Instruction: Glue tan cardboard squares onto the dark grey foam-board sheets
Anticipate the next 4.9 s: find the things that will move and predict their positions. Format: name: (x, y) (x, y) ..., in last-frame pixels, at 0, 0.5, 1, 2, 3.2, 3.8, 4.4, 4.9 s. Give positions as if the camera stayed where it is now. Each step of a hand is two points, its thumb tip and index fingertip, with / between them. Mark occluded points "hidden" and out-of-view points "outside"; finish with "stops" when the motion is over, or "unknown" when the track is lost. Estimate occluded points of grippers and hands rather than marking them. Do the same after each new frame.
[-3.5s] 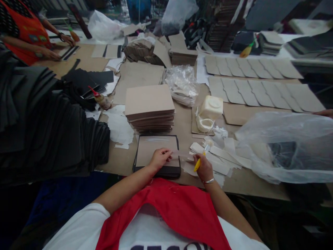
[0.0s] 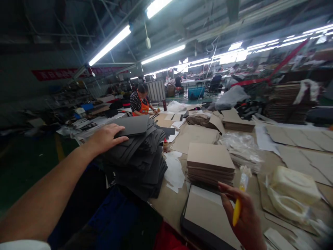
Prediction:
yellow-handled glue brush: (241, 194) (254, 189) (227, 157) (252, 238) (209, 138) (259, 167) (262, 194) (269, 241)
dark grey foam sheet: (129, 126) (140, 138) (153, 152) (210, 221) (210, 247) stops
tan cardboard square: (210, 155) (210, 155) (210, 155) (210, 155) (210, 155) (208, 156) (214, 161) (217, 213)
right hand: (222, 197)/(226, 188) (232, 178)/(241, 173) (214, 149)/(214, 149) (242, 233)/(244, 229) (205, 138)/(206, 140) (252, 162)/(253, 167) (248, 187)/(255, 187) (251, 233)/(259, 233)

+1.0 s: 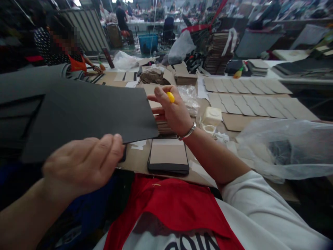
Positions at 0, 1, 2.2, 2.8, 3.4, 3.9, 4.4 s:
yellow-handled glue brush: (170, 97) (191, 154) (162, 91) (197, 107) (197, 125) (199, 151) (192, 150)
dark grey foam sheet: (94, 117) (169, 156) (170, 170) stops
tan cardboard square: (162, 109) (162, 109) (162, 109) (163, 109) (166, 110) (172, 150) (168, 150)
left hand: (82, 211)/(83, 197) (153, 162)/(151, 159) (173, 124)/(172, 115) (170, 117)/(168, 113) (163, 117)/(160, 114) (152, 152)/(152, 154) (151, 153)/(151, 157)
right hand: (156, 89)/(159, 92) (186, 154)/(187, 151) (159, 91)/(159, 94) (193, 104)/(193, 108) (190, 124)/(194, 122) (191, 151)/(195, 150) (185, 150)/(188, 150)

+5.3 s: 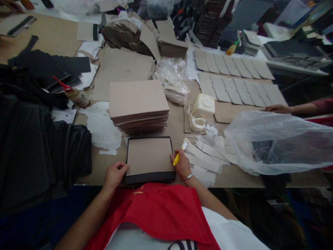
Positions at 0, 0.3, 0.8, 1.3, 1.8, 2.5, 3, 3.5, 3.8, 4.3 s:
yellow-handled glue brush: (180, 153) (178, 153) (177, 152) (159, 145) (184, 144) (197, 172) (185, 165) (174, 137) (173, 134) (173, 133)
white strip: hidden hidden hidden hidden hidden (207, 183) (171, 176) (146, 145) (146, 142) (145, 142)
left hand: (129, 164)/(127, 167) (127, 163)/(126, 167) (126, 164)/(125, 167) (133, 166)/(139, 162) (133, 167)/(139, 163) (157, 168)/(159, 161) (162, 162)/(159, 162) (134, 142)/(132, 145) stops
right hand: (173, 156)/(174, 152) (170, 155)/(173, 151) (169, 156)/(172, 151) (157, 141)/(155, 143) (179, 141)/(179, 142) (191, 174)/(188, 170) (174, 175)/(179, 165) (165, 141)/(168, 137) (164, 137)/(168, 133) (163, 137)/(167, 133)

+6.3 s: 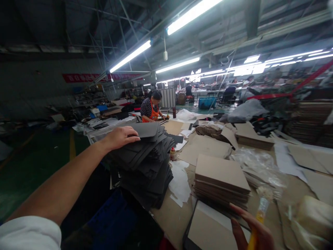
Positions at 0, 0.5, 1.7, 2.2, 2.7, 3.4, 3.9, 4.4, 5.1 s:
yellow-handled glue brush: (259, 222) (239, 192) outside (230, 166) (219, 155) (262, 202) (299, 233) outside outside
dark grey foam sheet: (139, 130) (172, 175) (218, 245) outside stops
tan cardboard square: (221, 172) (221, 172) (221, 172) (221, 172) (221, 172) (218, 171) (225, 164) (233, 226) (218, 237)
left hand: (140, 138)/(140, 138) (204, 236)/(214, 230) (195, 225)/(193, 214) (229, 199)/(231, 185) (229, 194)/(227, 182) (227, 186)/(224, 180) (222, 173)/(219, 173) (200, 206)/(199, 207) (194, 222)/(192, 224)
right hand: (230, 223)/(242, 210) (220, 188)/(227, 184) outside (225, 163)/(225, 166) (217, 153)/(217, 157) (256, 200)/(250, 196) (280, 221)/(283, 222) outside outside

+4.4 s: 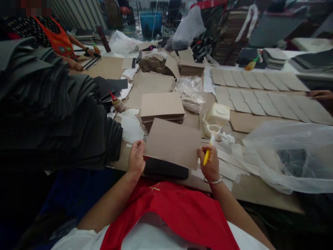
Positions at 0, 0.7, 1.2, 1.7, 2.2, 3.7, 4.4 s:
yellow-handled glue brush: (209, 151) (191, 152) (192, 152) (192, 151) (188, 151) (192, 143) (205, 173)
tan cardboard square: (172, 143) (165, 151) stops
left hand: (145, 143)/(146, 144) (148, 153)/(147, 155) (150, 154)/(148, 156) (150, 154)/(148, 156) (148, 154)/(147, 154) (156, 159)/(159, 157) (164, 161)/(166, 157)
right hand: (199, 150)/(202, 149) (185, 152)/(187, 151) (186, 152)/(187, 151) (186, 153)/(186, 151) (184, 154)/(185, 150) (189, 140)/(189, 143) (201, 177)/(198, 173)

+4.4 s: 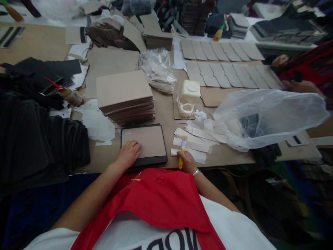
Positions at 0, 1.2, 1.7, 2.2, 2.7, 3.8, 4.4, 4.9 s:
yellow-handled glue brush: (182, 153) (163, 128) (164, 125) (162, 123) (163, 125) (132, 126) (164, 129) (166, 134)
white strip: (188, 155) (140, 131) (139, 128) (138, 128) (140, 128) (105, 145) hidden hidden
dark grey foam sheet: hidden hidden hidden hidden hidden hidden (112, 143) (140, 144)
left hand: (139, 152)/(142, 147) (127, 134)/(128, 135) (127, 131)/(128, 130) (126, 131)/(122, 125) (139, 136)/(140, 126) unknown
right hand: (179, 157)/(177, 154) (156, 135)/(159, 128) (156, 128)/(159, 125) (155, 128)/(158, 124) (155, 131)/(155, 126) (120, 149)/(115, 137) (150, 132)/(157, 125) (160, 140)/(162, 135)

